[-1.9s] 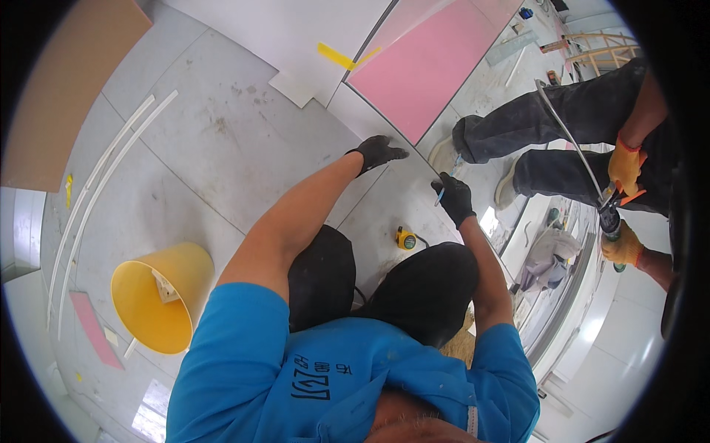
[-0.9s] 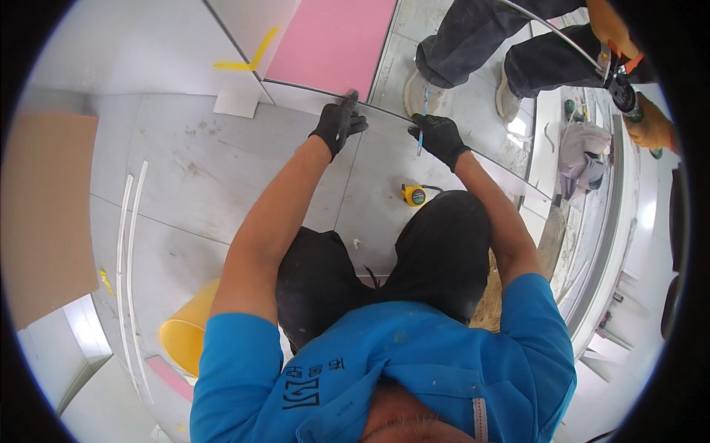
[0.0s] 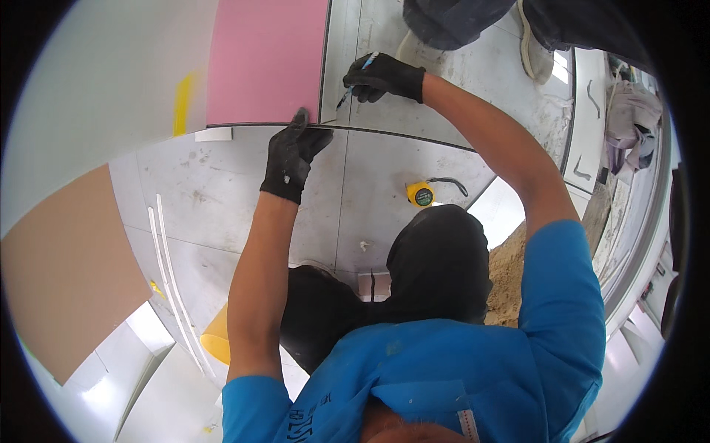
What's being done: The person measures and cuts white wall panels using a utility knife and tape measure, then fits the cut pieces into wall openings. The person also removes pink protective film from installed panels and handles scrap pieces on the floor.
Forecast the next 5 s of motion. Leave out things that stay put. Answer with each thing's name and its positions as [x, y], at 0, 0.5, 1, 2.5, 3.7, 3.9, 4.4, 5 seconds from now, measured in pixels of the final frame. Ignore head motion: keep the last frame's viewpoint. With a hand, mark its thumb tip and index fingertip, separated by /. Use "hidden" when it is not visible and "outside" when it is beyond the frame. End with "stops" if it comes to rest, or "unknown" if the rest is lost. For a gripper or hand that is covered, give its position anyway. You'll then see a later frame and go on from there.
long white wall panel: [388, 133] [386, 133] [385, 132] [410, 105] [437, 158] [445, 146] [457, 130] [492, 181]
blue pencil: [357, 80] [351, 88] [348, 86] [444, 102] [517, 237] [551, 254] [488, 229] [532, 247]
left hand: [298, 114]/[309, 110] [293, 127]/[302, 121] [294, 124]/[306, 122] [321, 79]/[335, 88] [377, 171]/[384, 162] [375, 150]/[377, 147] [379, 132]/[380, 131] [401, 216]/[396, 200]
right hand: [345, 80]/[351, 87] [340, 90]/[344, 97] [340, 85]/[343, 92] [442, 120]/[440, 108] [486, 269]/[499, 259] [511, 296]/[521, 283] [487, 219]/[495, 202] [507, 254]/[522, 244]

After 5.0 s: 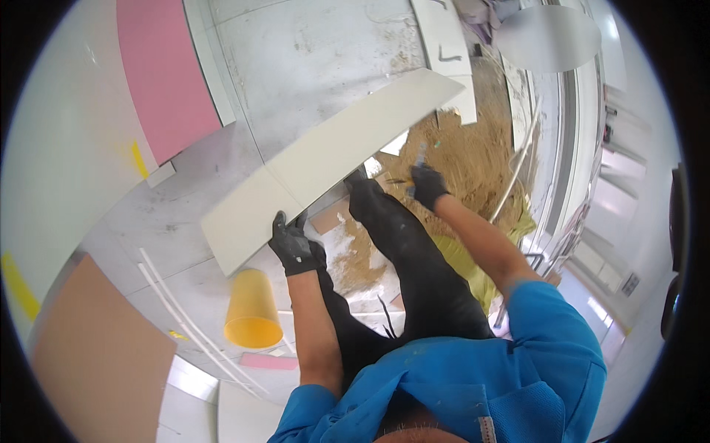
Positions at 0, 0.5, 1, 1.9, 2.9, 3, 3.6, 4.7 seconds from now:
long white wall panel: [327, 155] [214, 251] [468, 85] [633, 84] hidden hidden hidden hidden
blue pencil: [418, 168] [478, 187] [560, 220] [644, 92] hidden hidden hidden hidden
yellow tape measure: hidden [466, 296] [543, 214] [639, 96] hidden hidden hidden hidden
left hand: [276, 210]/[274, 201] [162, 380]/[162, 355] [222, 281]/[293, 213] [643, 83]/[635, 90] unknown
right hand: [399, 184]/[408, 170] [466, 303]/[472, 299] [554, 221]/[558, 206] [648, 105]/[646, 92] unknown

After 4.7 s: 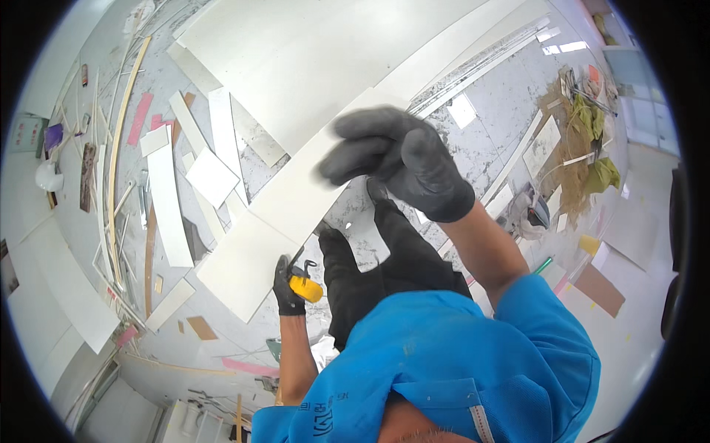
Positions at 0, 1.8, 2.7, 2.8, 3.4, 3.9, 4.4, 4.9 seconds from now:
long white wall panel: [305, 188] [327, 109] [322, 103] [316, 108] [333, 120] [306, 128] [299, 128] [299, 128]
yellow tape measure: [306, 289] [297, 160] [289, 162] [291, 164] [284, 193] [279, 206] [285, 200] [285, 200]
long white panel strip: [444, 53] [367, 123] [402, 107] [415, 104] [409, 130] stops
yellow utility knife: [432, 173] [432, 173] [432, 173] [432, 173] [432, 173] [436, 168] [425, 175] [416, 180]
square white panel offcut: [351, 166] [351, 166] [351, 166] [351, 166] [351, 166] [416, 173] [411, 173] [403, 174]
left hand: [278, 258]/[289, 262] [283, 140]/[289, 141] [277, 144]/[286, 143] [278, 145]/[284, 144] [279, 176]/[285, 177] [266, 192]/[276, 198] [270, 195]/[270, 196] [269, 198]/[268, 198]
right hand: [390, 149]/[318, 141] [364, 149]/[364, 147] [400, 132]/[399, 133] [426, 133]/[425, 135] [447, 158]/[450, 159] [443, 180]/[450, 180] [428, 183]/[439, 186] [426, 189]/[433, 188]

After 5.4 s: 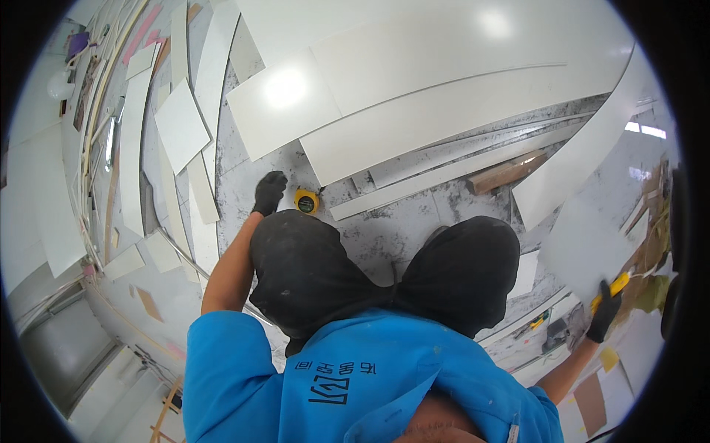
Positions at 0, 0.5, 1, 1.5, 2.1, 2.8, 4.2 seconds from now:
long white wall panel: [388, 69] [375, 109] [407, 89] [410, 65] stops
yellow utility knife: [611, 290] [431, 56] [368, 170] [382, 150] [378, 149] [381, 146] [383, 142]
square white panel offcut: [582, 246] [357, 54] [311, 161] [311, 140] [305, 135] [311, 132] [307, 127]
left hand: [279, 177]/[281, 175] [261, 149]/[268, 146] [284, 112]/[270, 100] [298, 87]/[288, 82] [295, 82]/[289, 75] [298, 84]/[291, 75] [329, 146]/[307, 82]
right hand: [603, 281]/[609, 278] [441, 56]/[448, 62] [385, 175]/[397, 171] [362, 163]/[374, 166] [358, 155]/[363, 157] [359, 155]/[365, 160] [363, 157]/[371, 156]

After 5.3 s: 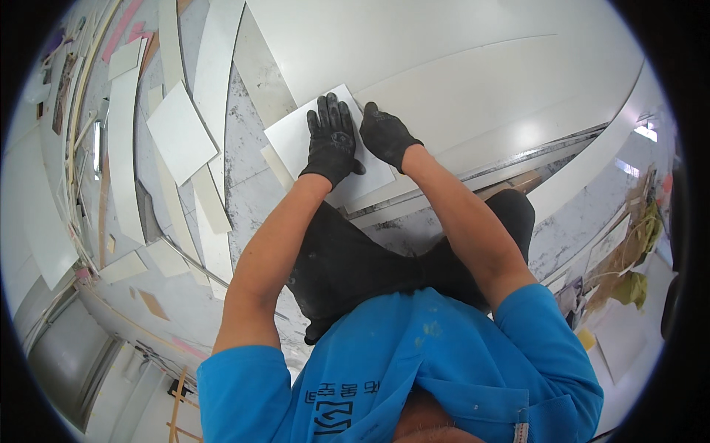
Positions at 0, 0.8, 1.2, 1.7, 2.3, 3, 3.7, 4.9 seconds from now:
yellow utility knife: hidden [392, 151] [394, 146] [422, 195] [393, 136] [441, 217] [413, 169] [414, 205]
square white panel offcut: [324, 146] [327, 146] [328, 146] [328, 147] [328, 147] [330, 145] [330, 146] [333, 202]
right hand: [368, 125]/[374, 118] [372, 120]/[374, 111] [366, 112]/[370, 108] [393, 159]/[396, 155] [364, 107]/[368, 106] [411, 175]/[416, 168] [384, 140]/[387, 135] [387, 185]/[390, 179]

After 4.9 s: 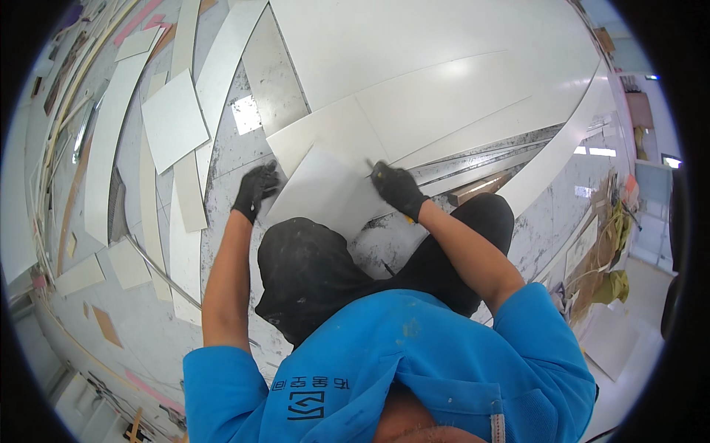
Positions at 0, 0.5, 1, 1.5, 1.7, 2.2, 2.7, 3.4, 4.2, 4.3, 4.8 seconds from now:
long white wall panel: [405, 113] [384, 104] [370, 76] [380, 68] [394, 61] [379, 96] [389, 90] [411, 85] [402, 85] stops
yellow utility knife: [399, 199] [409, 165] [393, 141] [401, 138] [413, 124] [425, 148] [481, 121] [357, 121] [349, 110] [348, 107] [367, 136]
square white panel offcut: [322, 194] [326, 209] stops
left hand: [273, 161]/[268, 163] [242, 130]/[249, 132] [224, 145]/[240, 133] [204, 122]/[214, 110] [246, 135]/[258, 123] [209, 121]/[213, 107] [279, 128]/[271, 122] [302, 89]/[298, 90] [310, 91]/[304, 93] stops
right hand: [373, 180]/[376, 176] [411, 127]/[411, 133] [406, 103]/[402, 103] [417, 104]/[410, 106] [435, 93]/[424, 89] [438, 108]/[428, 108] [486, 75]/[469, 75] [342, 100]/[349, 107] [336, 93]/[338, 101] [336, 92]/[337, 101] [349, 122]/[356, 128]

